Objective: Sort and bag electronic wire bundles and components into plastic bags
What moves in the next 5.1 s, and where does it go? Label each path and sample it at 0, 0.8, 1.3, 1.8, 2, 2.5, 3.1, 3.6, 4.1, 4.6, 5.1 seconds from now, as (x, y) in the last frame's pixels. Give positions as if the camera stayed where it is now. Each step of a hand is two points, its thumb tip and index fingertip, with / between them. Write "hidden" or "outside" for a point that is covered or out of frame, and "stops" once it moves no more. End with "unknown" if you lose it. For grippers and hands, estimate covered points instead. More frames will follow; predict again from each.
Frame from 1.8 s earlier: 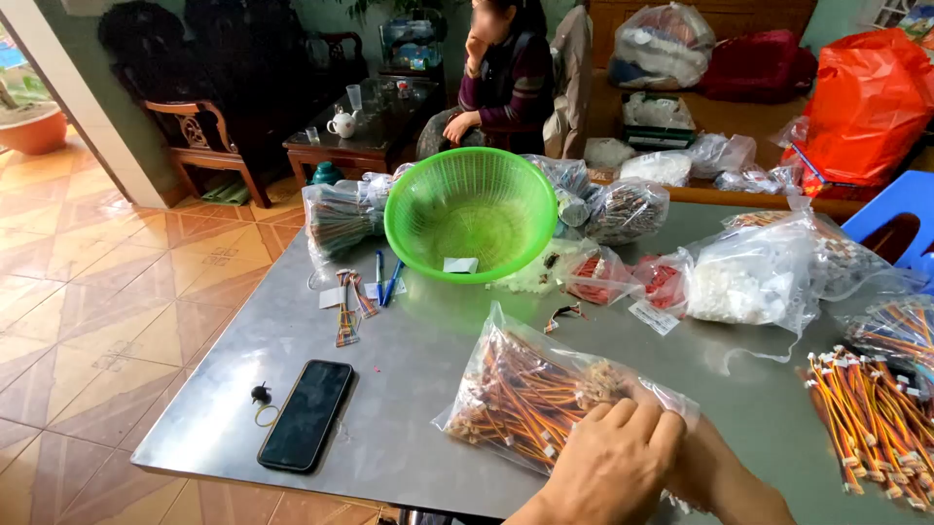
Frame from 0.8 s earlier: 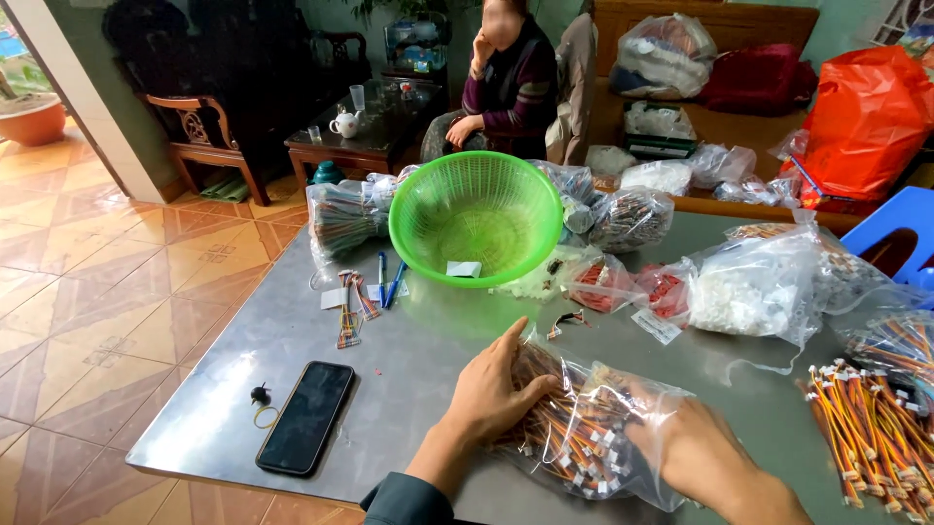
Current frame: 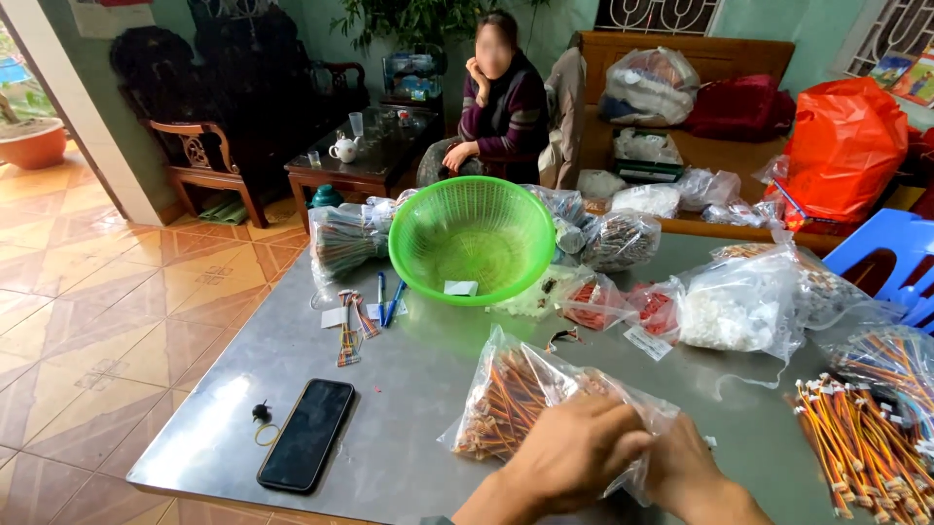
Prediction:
clear zip bag of orange wires: (537, 404) (567, 425) (566, 423) (555, 431) (523, 407) (524, 405) (518, 401) (530, 399) (595, 362) (597, 393) (604, 395)
bundle of orange wires with white connectors: (613, 401) (607, 419) (599, 414) (597, 412) (606, 413) (634, 415) hidden hidden hidden hidden hidden
left hand: (648, 439)/(620, 440) (499, 362)/(498, 348) (500, 363)/(503, 349) (572, 423)/(574, 376) (604, 424)/(603, 372) (585, 406)/(583, 387) (627, 447)/(640, 385) (599, 401)/(616, 367) (542, 238)/(577, 242) (628, 490)/(559, 340) (573, 471)/(563, 398)
right hand: (629, 445)/(623, 433) (620, 441)/(589, 393) (631, 443)/(583, 387) (620, 421)/(581, 399) (607, 419)/(601, 411) (657, 424)/(664, 377) (672, 407)/(651, 355) (711, 419)/(661, 400) (700, 418)/(651, 402) (606, 463)/(613, 401) (624, 496)/(640, 362)

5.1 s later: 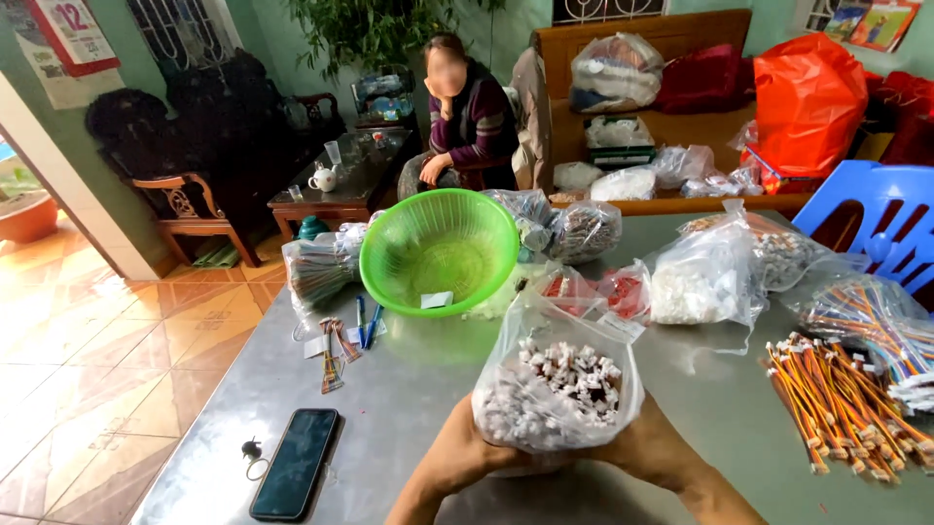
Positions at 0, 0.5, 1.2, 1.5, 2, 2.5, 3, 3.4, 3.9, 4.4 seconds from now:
clear zip bag of orange wires: (558, 382) (534, 370) (527, 368) (530, 374) (524, 371) (536, 381) (549, 379) (536, 382) (517, 395) (544, 391)
left hand: (533, 459)/(524, 391) (521, 429)/(509, 402) (514, 418)/(502, 412) (521, 423)/(509, 387) (520, 421)/(507, 392) (539, 451)/(467, 322) (539, 433)/(505, 348) (528, 424)/(506, 363) (520, 419)/(495, 351) (535, 432)/(515, 349)
right hand: (578, 476)/(592, 346) (583, 383)/(542, 294) (557, 398)/(561, 389) (534, 413)/(513, 323) (535, 425)/(511, 368) (561, 429)/(600, 302) (546, 453)/(552, 347) (572, 419)/(602, 275) (552, 490)/(530, 356) (652, 478)/(644, 445)

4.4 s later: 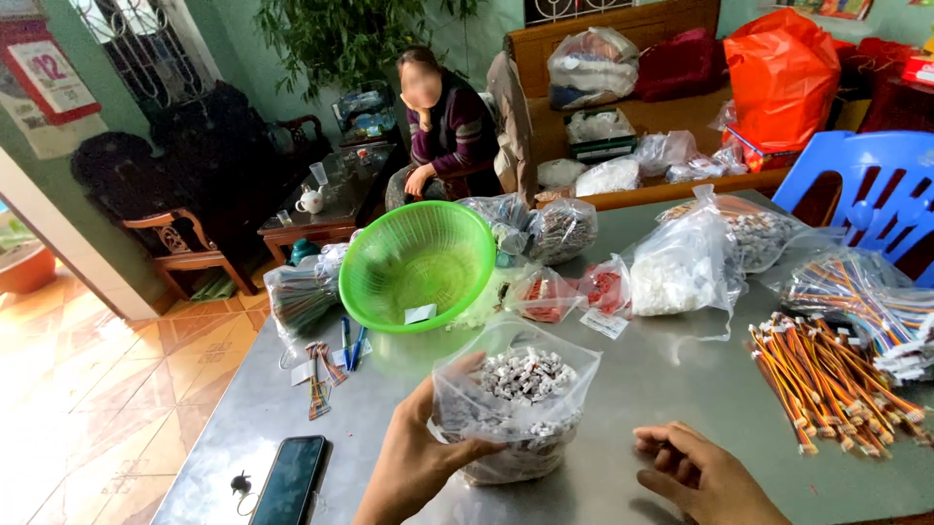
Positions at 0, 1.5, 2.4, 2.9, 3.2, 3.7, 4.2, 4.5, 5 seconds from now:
clear zip bag of orange wires: (514, 401) (458, 409) (485, 419) (516, 422) (512, 422) (531, 397) (538, 400) (558, 485) (470, 407)
left hand: (507, 443)/(484, 361) (480, 389)/(475, 352) (551, 409)/(526, 362) (513, 362)/(487, 321) (534, 499)/(506, 398) (520, 436)/(490, 379) (513, 450)/(497, 385) (518, 510)/(535, 428) (417, 425)/(429, 359)
right hand: (643, 475)/(633, 441) (537, 411)/(556, 359) (585, 401)/(575, 376) (611, 380)/(606, 357) (592, 376)/(591, 391) (583, 337)/(589, 368) (561, 471)/(630, 316) (562, 501)/(574, 409) (753, 391)/(809, 340)

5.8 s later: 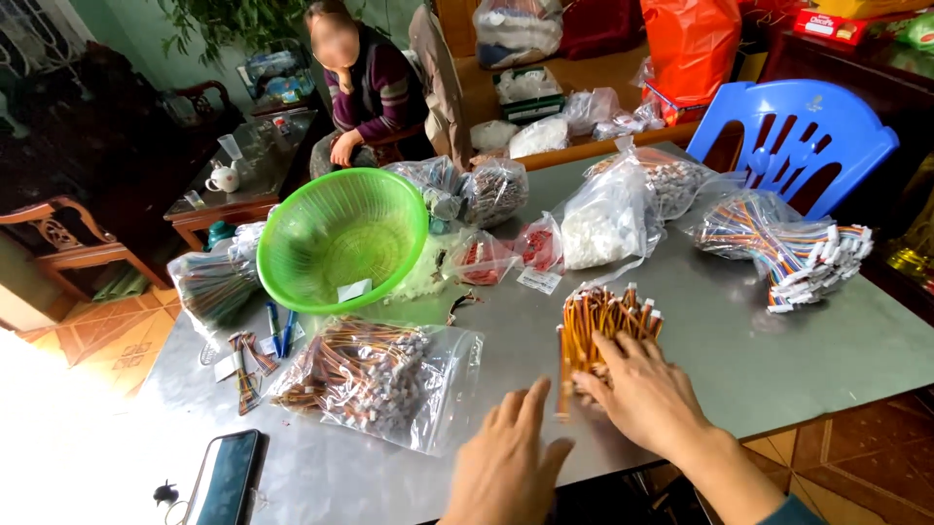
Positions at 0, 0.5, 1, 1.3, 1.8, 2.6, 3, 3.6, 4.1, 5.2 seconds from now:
bundle of orange wires with white connectors: (601, 335) (573, 333) (562, 328) (557, 326) (538, 321) (557, 266) (527, 275) (514, 319) (510, 333) (514, 325)
left hand: (574, 440)/(546, 380) (633, 366)/(540, 319) (549, 351)/(539, 323) (556, 342)/(540, 335) (540, 321)/(539, 324) (579, 276)/(567, 284) (548, 275)/(544, 293) (539, 320)/(528, 348) (535, 331)/(529, 345) (542, 320)/(537, 336)
right hand: (577, 374)/(597, 330) (623, 359)/(590, 358) (621, 347)/(604, 347) (623, 347)/(603, 347) (620, 349)/(601, 349) (610, 350)/(601, 353) (633, 316)/(621, 327) (606, 309)/(572, 299) (503, 367)/(466, 283) (529, 314)/(519, 256)

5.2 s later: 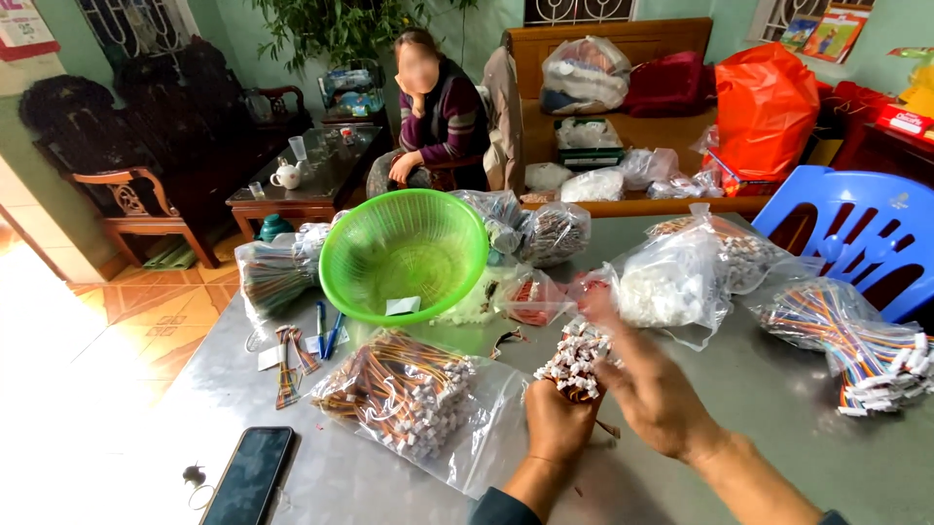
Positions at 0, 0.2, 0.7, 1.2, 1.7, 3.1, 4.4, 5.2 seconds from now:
clear zip bag of orange wires: (416, 401) (416, 401) (416, 401) (416, 401) (416, 401) (416, 401) (416, 411) (436, 422)
bundle of orange wires with white connectors: (576, 372) (575, 374) (557, 386) (558, 368) (588, 372) (606, 441) (626, 441) (627, 422)
left hand: (598, 371)/(588, 387) (603, 374)/(597, 375) (583, 370)/(577, 387) (576, 356)/(580, 388) (580, 341)/(582, 365) (607, 473)/(588, 479) (498, 369)/(503, 368) (452, 354)/(446, 363)
right hand: (599, 364)/(592, 303) (595, 373)/(597, 274) (552, 430)/(543, 338) (605, 411)/(608, 399) (667, 394)/(648, 386) (729, 361)/(622, 344) (634, 450)/(621, 445) (624, 439)/(622, 429)

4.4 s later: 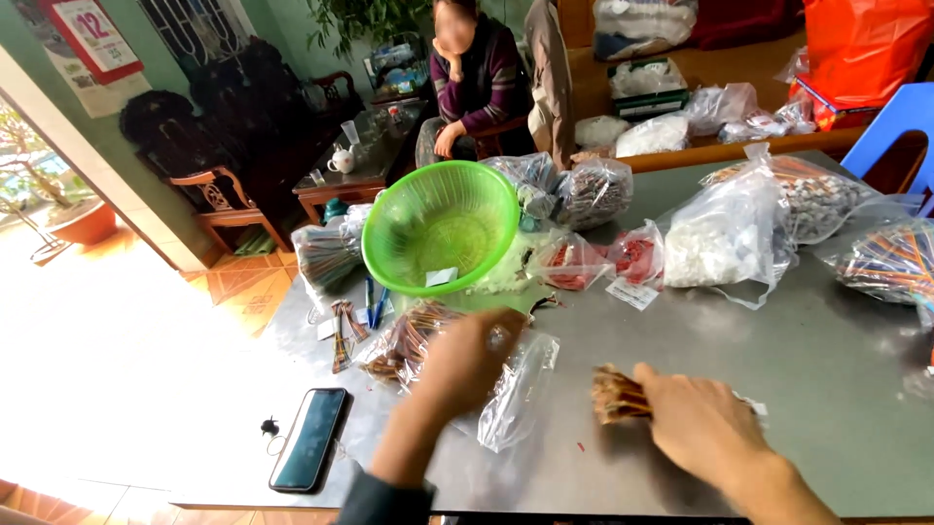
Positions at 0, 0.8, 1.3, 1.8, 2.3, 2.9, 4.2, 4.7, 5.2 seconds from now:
clear zip bag of orange wires: (450, 372) (477, 383) (480, 343) (497, 357) (502, 356) (504, 370) (517, 372) (510, 371) (507, 383)
bundle of orange wires with white connectors: (649, 400) (657, 381) (654, 378) (656, 380) (662, 381) (655, 377) (712, 353) (694, 361) (694, 361)
left hand: (518, 331)/(524, 330) (485, 319)/(480, 328) (476, 293)/(465, 311) (508, 322)/(495, 335) (515, 304)/(497, 322) (549, 369)/(540, 335) (419, 348)/(430, 330) (416, 374)/(425, 326) (423, 361)/(431, 337)
right hand: (665, 410)/(653, 405) (659, 399)/(658, 390) (649, 398)/(655, 388) (666, 401)/(655, 388) (646, 397)/(661, 393) (674, 401)/(659, 387) (693, 357)/(727, 340) (599, 384)/(577, 385) (544, 387)/(520, 383)

